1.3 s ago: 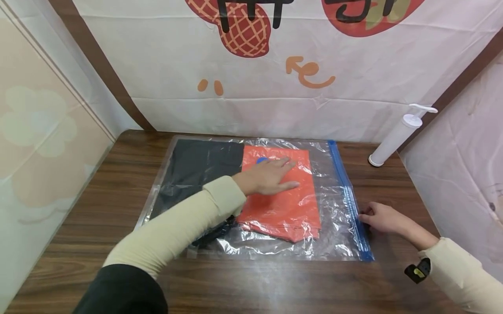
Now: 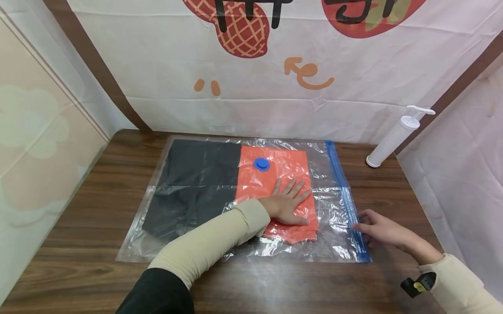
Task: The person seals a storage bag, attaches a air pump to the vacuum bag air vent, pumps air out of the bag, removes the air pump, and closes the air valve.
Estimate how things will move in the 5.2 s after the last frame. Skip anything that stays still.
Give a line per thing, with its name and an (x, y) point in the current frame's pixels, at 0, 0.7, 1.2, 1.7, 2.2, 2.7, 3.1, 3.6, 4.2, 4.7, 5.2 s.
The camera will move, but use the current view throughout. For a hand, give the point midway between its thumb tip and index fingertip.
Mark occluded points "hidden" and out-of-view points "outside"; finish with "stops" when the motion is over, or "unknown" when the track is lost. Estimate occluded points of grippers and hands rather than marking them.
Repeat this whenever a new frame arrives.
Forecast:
clear vacuum storage bag with clothes: (248, 195) (249, 195) (245, 194) (239, 194) (237, 193) stops
right hand: (345, 221) (341, 227) (325, 216) (289, 201) (283, 196) (283, 195) (282, 196) (278, 192) (283, 178) (270, 174) (274, 178)

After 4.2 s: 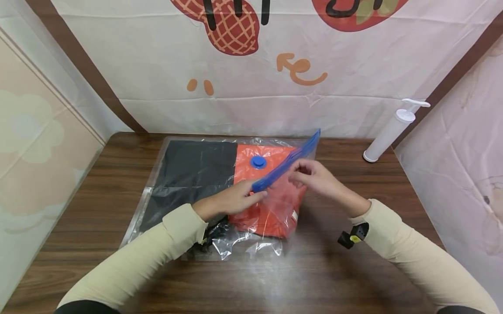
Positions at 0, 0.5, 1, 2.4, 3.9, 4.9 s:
left hand: (261, 192) (257, 191) (253, 182) (249, 174) (247, 175) (248, 178)
right hand: (278, 176) (264, 172) (269, 175) (258, 172) stops

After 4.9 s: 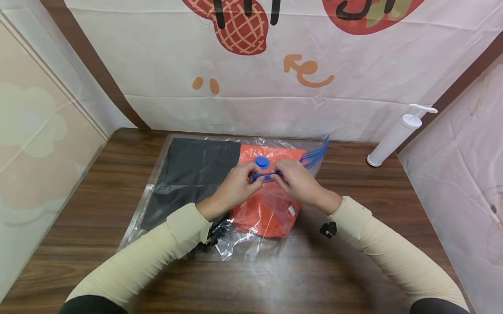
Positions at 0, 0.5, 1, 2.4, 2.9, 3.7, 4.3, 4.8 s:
left hand: (252, 178) (253, 178) (253, 180) (253, 178) (252, 179) (257, 183) (257, 185) (258, 189)

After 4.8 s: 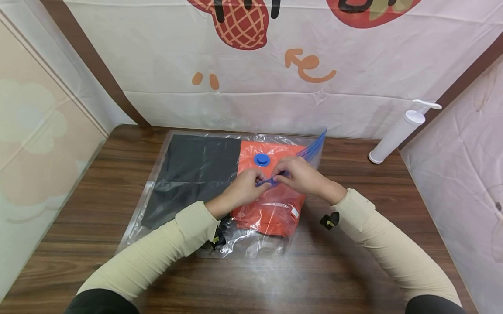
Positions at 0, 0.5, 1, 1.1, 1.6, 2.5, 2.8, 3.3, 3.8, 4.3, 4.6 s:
right hand: (263, 178) (264, 182) (263, 182) (263, 181) (264, 180) (268, 179) (267, 179) (270, 177) (271, 178) stops

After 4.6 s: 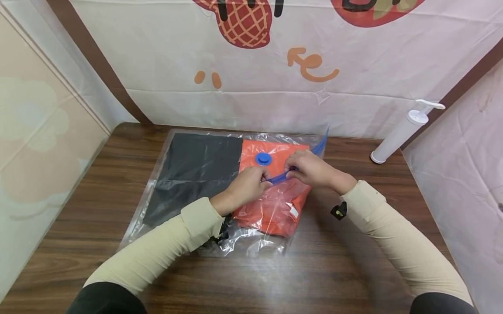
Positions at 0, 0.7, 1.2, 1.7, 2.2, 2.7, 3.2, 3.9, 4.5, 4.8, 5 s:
left hand: (260, 184) (263, 183) (261, 183) (259, 180) (259, 182) (258, 183) (256, 185) (265, 178) (269, 172) (274, 171) (274, 169)
right hand: (276, 176) (284, 171) (285, 169) (283, 168) (285, 164) stops

